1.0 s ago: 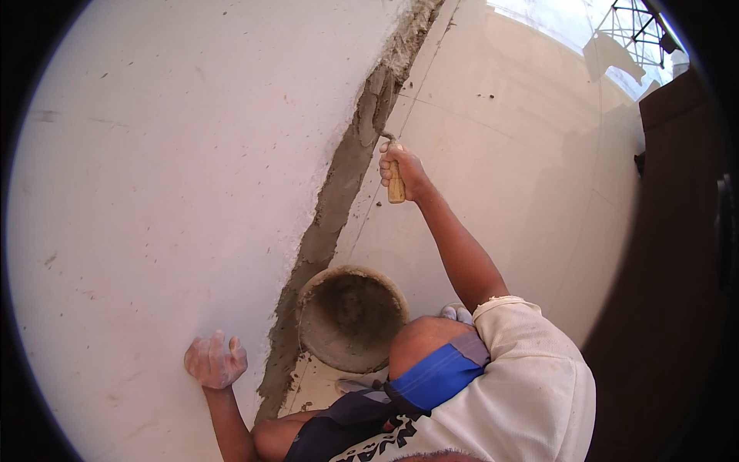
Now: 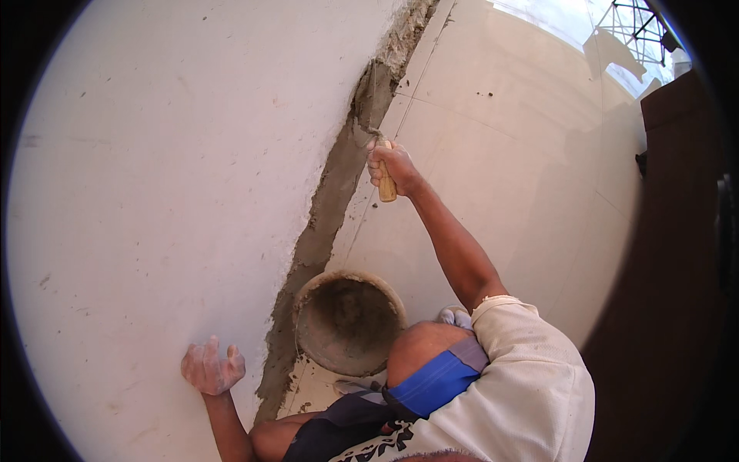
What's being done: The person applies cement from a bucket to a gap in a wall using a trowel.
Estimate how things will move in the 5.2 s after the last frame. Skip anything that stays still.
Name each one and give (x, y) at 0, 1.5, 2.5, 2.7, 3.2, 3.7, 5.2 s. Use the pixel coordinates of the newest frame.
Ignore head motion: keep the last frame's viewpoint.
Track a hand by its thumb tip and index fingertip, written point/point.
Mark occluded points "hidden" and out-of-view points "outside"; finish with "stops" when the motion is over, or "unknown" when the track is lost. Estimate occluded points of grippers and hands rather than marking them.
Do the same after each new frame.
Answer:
trowel with wooden handle: (374, 132) (394, 112) (402, 92) (389, 106) (362, 174) (379, 134) (374, 223)
left hand: (228, 345)/(211, 337) (228, 347)/(215, 338) (234, 354)/(215, 345) (250, 326)/(231, 314) (252, 312)/(234, 303) (252, 311)/(237, 303) (283, 321)/(266, 310)
right hand: (372, 154)/(370, 147) (395, 125)/(396, 125) (403, 102)/(406, 104) (389, 118)/(392, 119) (361, 191)/(362, 192) (377, 152)/(378, 153) (378, 239)/(378, 238)

